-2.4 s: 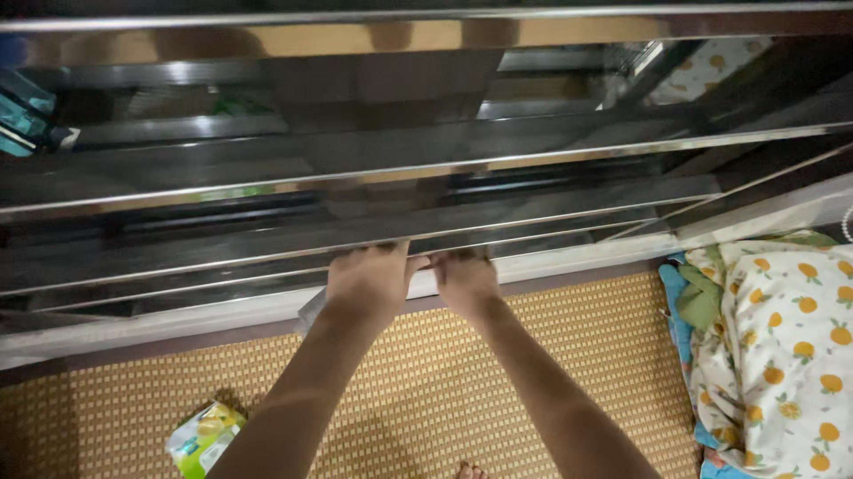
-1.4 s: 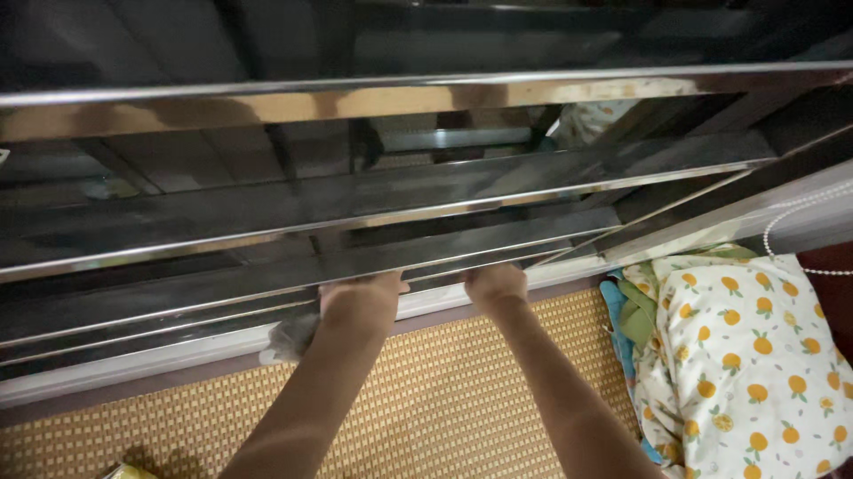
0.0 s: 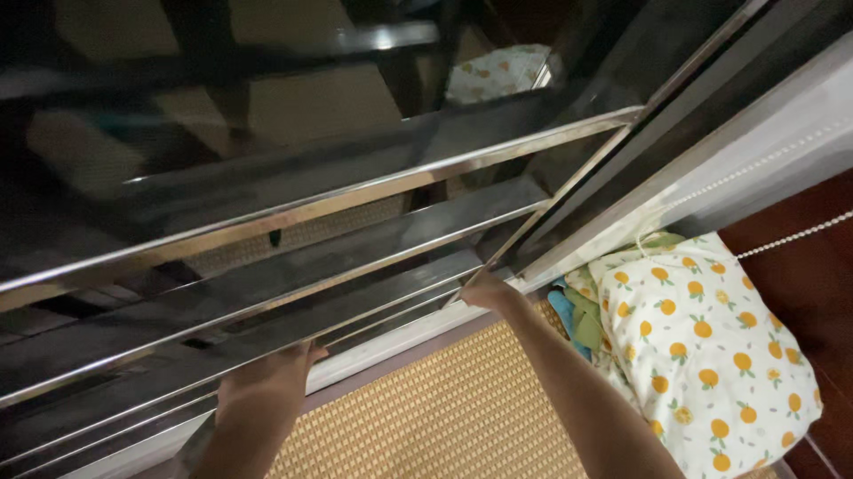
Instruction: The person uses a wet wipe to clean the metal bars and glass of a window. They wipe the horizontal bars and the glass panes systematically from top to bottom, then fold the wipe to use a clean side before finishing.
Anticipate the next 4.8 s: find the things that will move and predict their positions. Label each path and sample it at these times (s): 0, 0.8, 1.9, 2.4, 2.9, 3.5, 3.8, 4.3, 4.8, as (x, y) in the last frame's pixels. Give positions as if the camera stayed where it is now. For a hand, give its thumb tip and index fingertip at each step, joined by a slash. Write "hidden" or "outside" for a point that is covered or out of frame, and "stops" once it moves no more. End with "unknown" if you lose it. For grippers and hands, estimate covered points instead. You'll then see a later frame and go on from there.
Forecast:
crumpled dirty wet wipe: (197, 444) (314, 359) (321, 358) (315, 365) (315, 365) (316, 358) (328, 359) outside outside
crumpled dirty wet wipe: hidden hidden hidden hidden hidden hidden hidden (498, 341) outside
left hand: (318, 353)/(304, 339) (408, 296)/(404, 272) (421, 291)/(402, 305) (411, 300)/(397, 317) (404, 331)/(400, 305) (416, 302)/(404, 306) (426, 305)/(418, 291) (425, 396)/(406, 373) outside/(351, 467)
right hand: (471, 296)/(474, 298) (488, 293)/(474, 285) (495, 285)/(493, 276) (485, 284)/(481, 264) (460, 286)/(465, 268) (504, 257)/(510, 255) (478, 280)/(480, 285) (544, 365)/(528, 362) outside

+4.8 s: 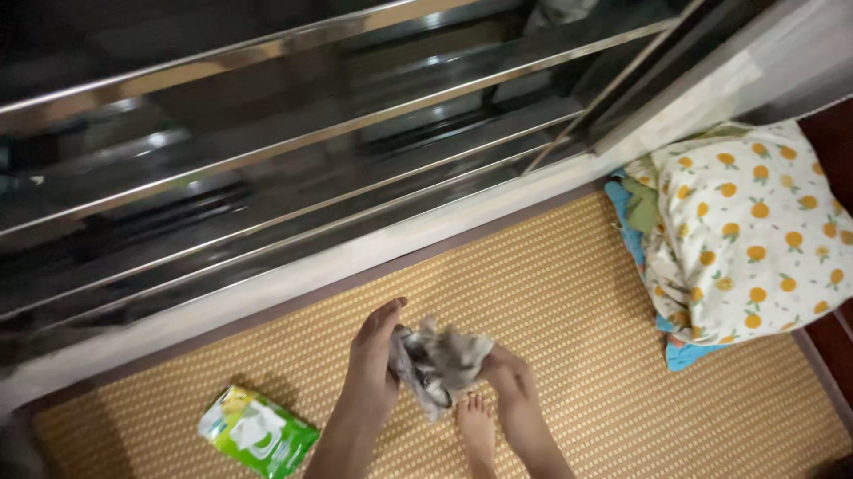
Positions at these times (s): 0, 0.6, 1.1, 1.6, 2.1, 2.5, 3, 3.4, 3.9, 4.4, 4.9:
crumpled dirty wet wipe: (417, 373) (354, 444) (312, 402) (259, 390) (241, 433) (253, 443) (258, 447) (240, 461) (210, 465) (178, 456) outside
green wet wipes pack: (257, 432) (257, 432) (257, 432) (257, 432) (278, 415) (288, 413) (281, 422) (275, 438) (236, 422) (159, 476) hidden
left hand: (393, 309)/(402, 302) (320, 370)/(349, 359) (313, 410)/(324, 395) (255, 396)/(255, 389) (239, 438)/(236, 434) (249, 450)/(249, 446) (255, 451)/(251, 446) (235, 468)/(236, 458) (183, 478)/(222, 446) outside/(197, 419) outside/(78, 440)
right hand: (489, 358)/(462, 346) (350, 454)/(370, 381) (304, 398)/(311, 377) (320, 373)/(334, 374) (311, 433)/(337, 398) (311, 431)/(339, 403) (311, 422)/(319, 415) (305, 434)/(311, 422) (301, 441)/(316, 419) outside/(325, 401) outside/(467, 392)

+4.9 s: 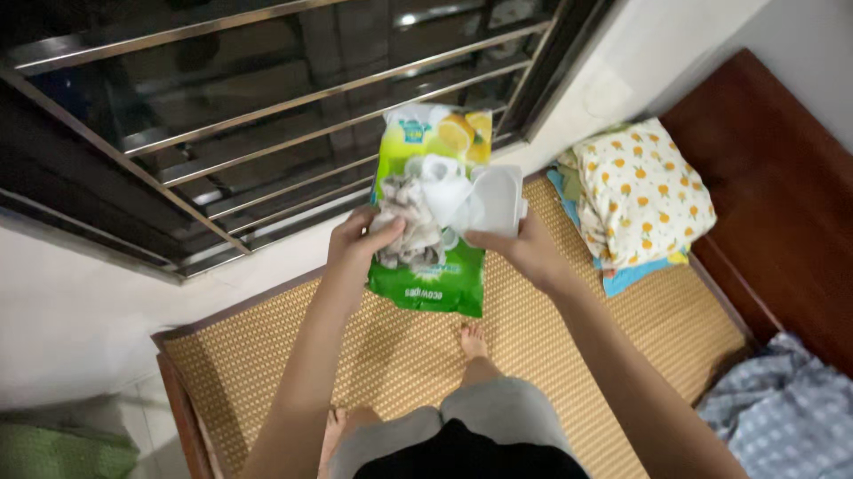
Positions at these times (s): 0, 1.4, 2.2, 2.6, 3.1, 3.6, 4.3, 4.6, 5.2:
crumpled dirty wet wipe: (408, 222) (623, 245) (671, 277) (669, 322) (704, 354) (734, 397) (735, 407) (719, 419) (703, 445)
green wet wipes pack: (431, 209) (654, 243) (691, 289) (679, 333) (704, 400) (762, 478) outside outside outside
left hand: (398, 225)/(401, 215) (619, 234)/(623, 246) (678, 264)/(672, 278) (681, 311)/(677, 324) (722, 349)/(719, 382) (757, 397)/(753, 420) (753, 400)/(750, 447) (740, 416)/(740, 463) (718, 440)/outside
right hand: (472, 238)/(478, 209) (665, 316)/(648, 317) (677, 345)/(655, 342) (654, 381)/(642, 382) (666, 449)/(655, 447) outside outside outside outside

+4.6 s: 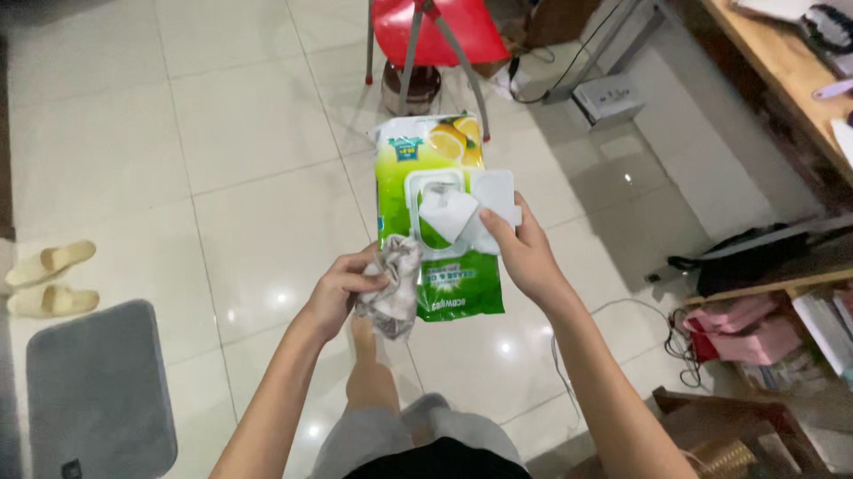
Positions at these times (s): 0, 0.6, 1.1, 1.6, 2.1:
crumpled dirty wet wipe: (392, 286) (418, 273) (435, 290) (424, 312) (392, 326)
green wet wipes pack: (437, 217) (463, 218) (474, 229) (458, 244) (442, 269)
left hand: (379, 281)/(400, 253) (410, 271)/(429, 252) (423, 284)/(446, 260) (413, 310)/(438, 283) (378, 318)/(409, 301)
right hand: (486, 205)/(485, 184) (510, 212)/(506, 197) (512, 218)/(510, 207) (478, 238)/(495, 231) (446, 273)/(450, 254)

